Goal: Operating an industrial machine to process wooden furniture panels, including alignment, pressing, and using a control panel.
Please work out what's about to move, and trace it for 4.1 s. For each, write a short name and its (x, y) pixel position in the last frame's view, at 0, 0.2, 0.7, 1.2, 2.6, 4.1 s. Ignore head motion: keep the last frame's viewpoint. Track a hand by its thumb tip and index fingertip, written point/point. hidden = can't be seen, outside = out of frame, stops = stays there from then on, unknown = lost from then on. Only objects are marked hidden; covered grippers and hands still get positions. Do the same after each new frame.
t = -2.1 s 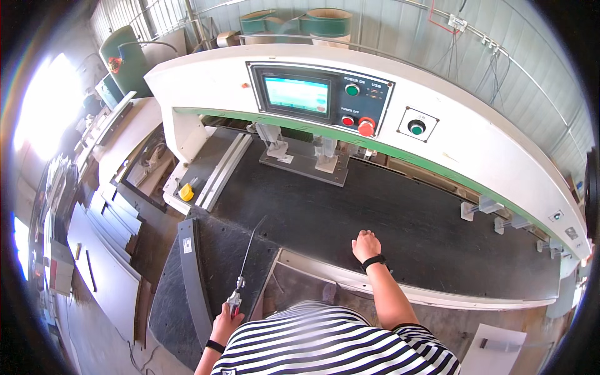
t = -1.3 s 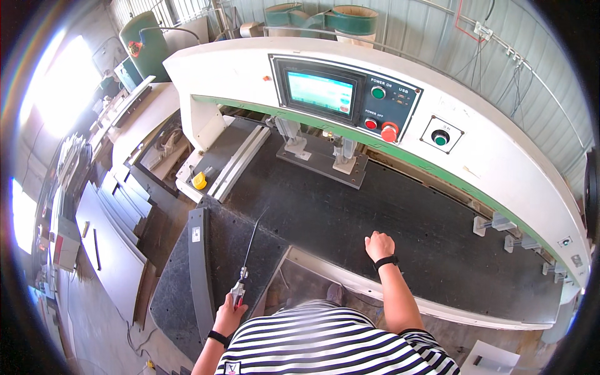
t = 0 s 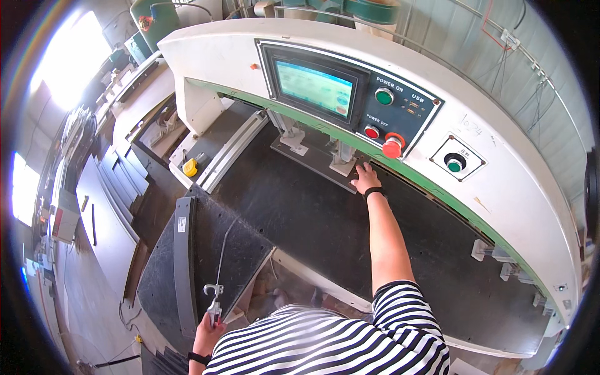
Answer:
air blow gun with red trigger: (216, 302) (233, 312) (158, 325) (174, 302) (166, 300) (166, 300)
short dark grey panel: (312, 162) (312, 162) (310, 169) (354, 221) (408, 265) (408, 265)
short dark grey panel: (319, 146) (319, 146) (322, 152) (372, 210) (436, 279) (436, 279)
long dark grey panel: (184, 260) (184, 260) (184, 260) (184, 260) (213, 273) (321, 218)
long dark grey panel: hidden hidden hidden hidden (198, 257) (303, 204)
left hand: (223, 322)/(216, 316) (227, 331)/(218, 314) (164, 340)/(153, 332) (176, 316)/(167, 311) (216, 283)/(188, 260) (303, 221)/(302, 195)
right hand: (351, 181)/(356, 165) (349, 182)/(356, 164) (355, 181)/(361, 163) (397, 248)/(408, 230) (231, 294)/(218, 273) (325, 237)/(329, 198)

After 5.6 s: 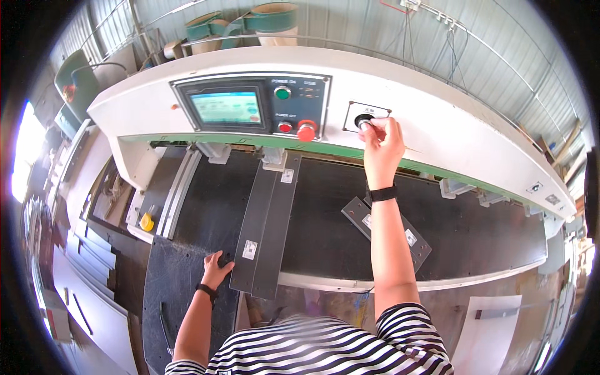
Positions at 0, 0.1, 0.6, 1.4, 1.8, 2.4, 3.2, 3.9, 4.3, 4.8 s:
short dark grey panel: (361, 217) (361, 217) (361, 217) (376, 238) (325, 292) (462, 316) (480, 336) (493, 326) stops
short dark grey panel: (412, 239) (412, 239) (396, 218) (380, 232) (331, 284) (454, 313) (479, 336) (492, 325) stops
left hand: (233, 263)/(221, 249) (228, 278)/(215, 262) (222, 292)/(211, 275) (220, 284)/(210, 268) (294, 300)/(298, 288) (443, 314)/(443, 303) (378, 305)/(369, 304) (354, 318)/(353, 313) (258, 340)/(259, 336) outside
right hand: (367, 123)/(373, 123) (366, 122)/(373, 122) (401, 231)/(403, 219) (388, 268)/(403, 250) (322, 318)/(345, 300) (418, 345)/(413, 336) (470, 340)/(467, 339) (388, 342)/(386, 344) (383, 317)/(381, 318) (341, 269)/(343, 263)

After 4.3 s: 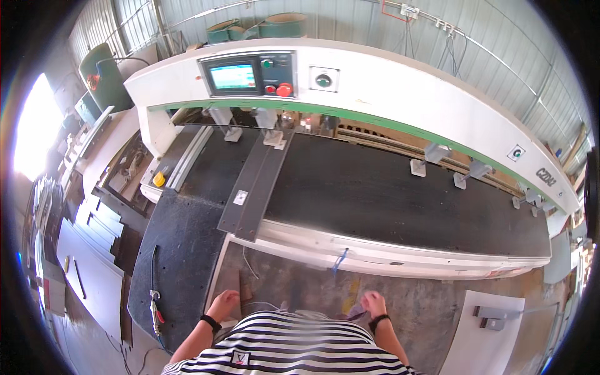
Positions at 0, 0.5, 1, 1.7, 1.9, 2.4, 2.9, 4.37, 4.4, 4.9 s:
long dark grey panel: (263, 186) (263, 186) (263, 186) (263, 186) (263, 186) (263, 186) (263, 186) (263, 183) (264, 183) (280, 187)
long dark grey panel: (246, 181) (246, 181) (246, 181) (246, 181) (246, 181) (246, 181) (246, 181) (247, 182) (247, 182) (265, 179)
left hand: (235, 297)/(237, 293) (231, 344)/(232, 339) (235, 349)/(236, 347) (219, 346)/(220, 346) (215, 348)/(217, 348) (204, 268)/(202, 258) (264, 239)/(240, 213) (262, 232)/(239, 203) (263, 232)/(239, 203) (258, 245)/(249, 206)
right hand: (366, 292)/(363, 293) (319, 226)/(320, 221) (321, 231)/(322, 225) (313, 239)/(315, 231) (314, 240)/(317, 231) (309, 239)/(316, 228) (307, 242)/(314, 227) (307, 245)/(314, 230) stops

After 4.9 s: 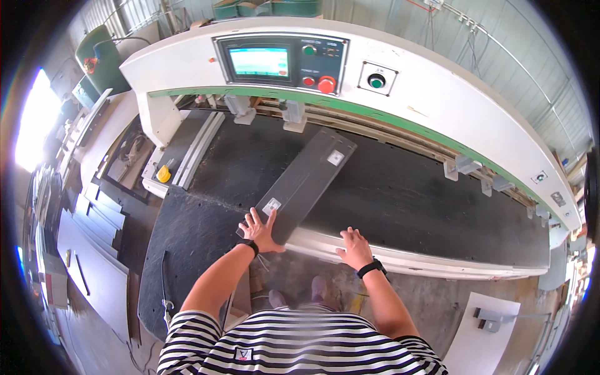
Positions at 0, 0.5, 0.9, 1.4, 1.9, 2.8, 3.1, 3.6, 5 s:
air blow gun with red trigger: (168, 312) (168, 312) (168, 312) (168, 312) (168, 312) (168, 312) (168, 312) (168, 312) (207, 310)
long dark grey panel: (310, 190) (313, 199) (286, 199) (274, 196) (268, 175) (265, 182) stops
long dark grey panel: (292, 179) (342, 177) (310, 200) (296, 200) (287, 180) (286, 187) stops
left hand: (282, 249)/(272, 207) (301, 224)/(295, 208) (291, 249)/(273, 224) (284, 230)/(266, 205) (277, 205)/(264, 180) (220, 246)/(209, 235) (215, 274)/(203, 260) (187, 322)/(167, 326) (210, 329)/(200, 318)
right hand: (338, 250)/(343, 232) (369, 227)/(376, 198) (317, 263)/(317, 238) (292, 235)/(304, 206) (283, 214)/(298, 185) (378, 81)/(381, 78) (381, 82)/(384, 77) (352, 226)/(359, 206) (344, 227)/(351, 210)

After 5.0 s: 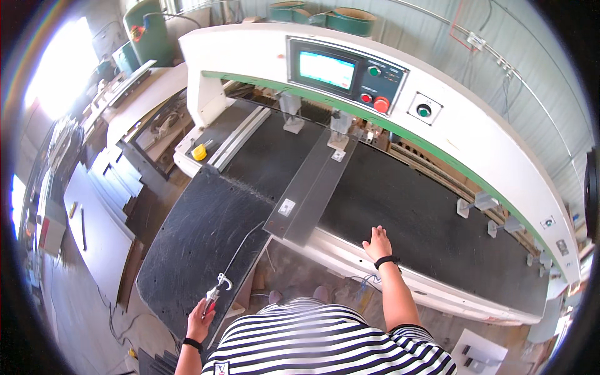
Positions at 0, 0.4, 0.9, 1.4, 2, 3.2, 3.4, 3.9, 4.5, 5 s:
air blow gun with red trigger: (215, 292) (228, 276) (233, 274) (230, 274) (221, 274) (218, 280) (216, 290) (234, 300) (217, 279) (213, 279)
left hand: (212, 312)/(204, 298) (222, 298)/(214, 283) (225, 295)/(218, 278) (222, 295)/(214, 279) (216, 297)/(208, 279) (212, 303)/(205, 285) (208, 309)/(203, 292) (216, 317)/(216, 299) (211, 302)/(204, 284) (210, 301)/(202, 285)

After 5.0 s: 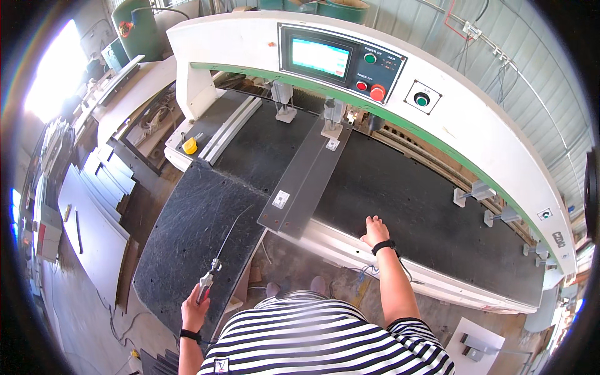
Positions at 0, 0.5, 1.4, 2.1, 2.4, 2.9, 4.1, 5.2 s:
air blow gun with red trigger: (208, 277) (185, 268) (173, 262) (173, 262) (173, 262) (173, 262) hidden hidden
long dark grey panel: (295, 174) (295, 174) (295, 174) (302, 164) (305, 164) (324, 199) hidden hidden
long dark grey panel: (315, 183) (315, 183) (315, 183) (310, 190) (314, 190) (329, 202) (427, 318) outside
left hand: (207, 299)/(198, 283) (193, 288)/(180, 278) (278, 240)/(263, 208) (279, 263)/(265, 236) (270, 230)/(277, 236) (285, 259)/(277, 246) (384, 312)/(402, 301) (391, 274)/(385, 270)
right hand: (364, 236)/(370, 218) (327, 226)/(333, 215) (299, 221)/(300, 222) (288, 232)/(289, 237) (287, 229)/(294, 227) (302, 235)/(285, 239) (410, 314)/(406, 309) (422, 342)/(421, 342)

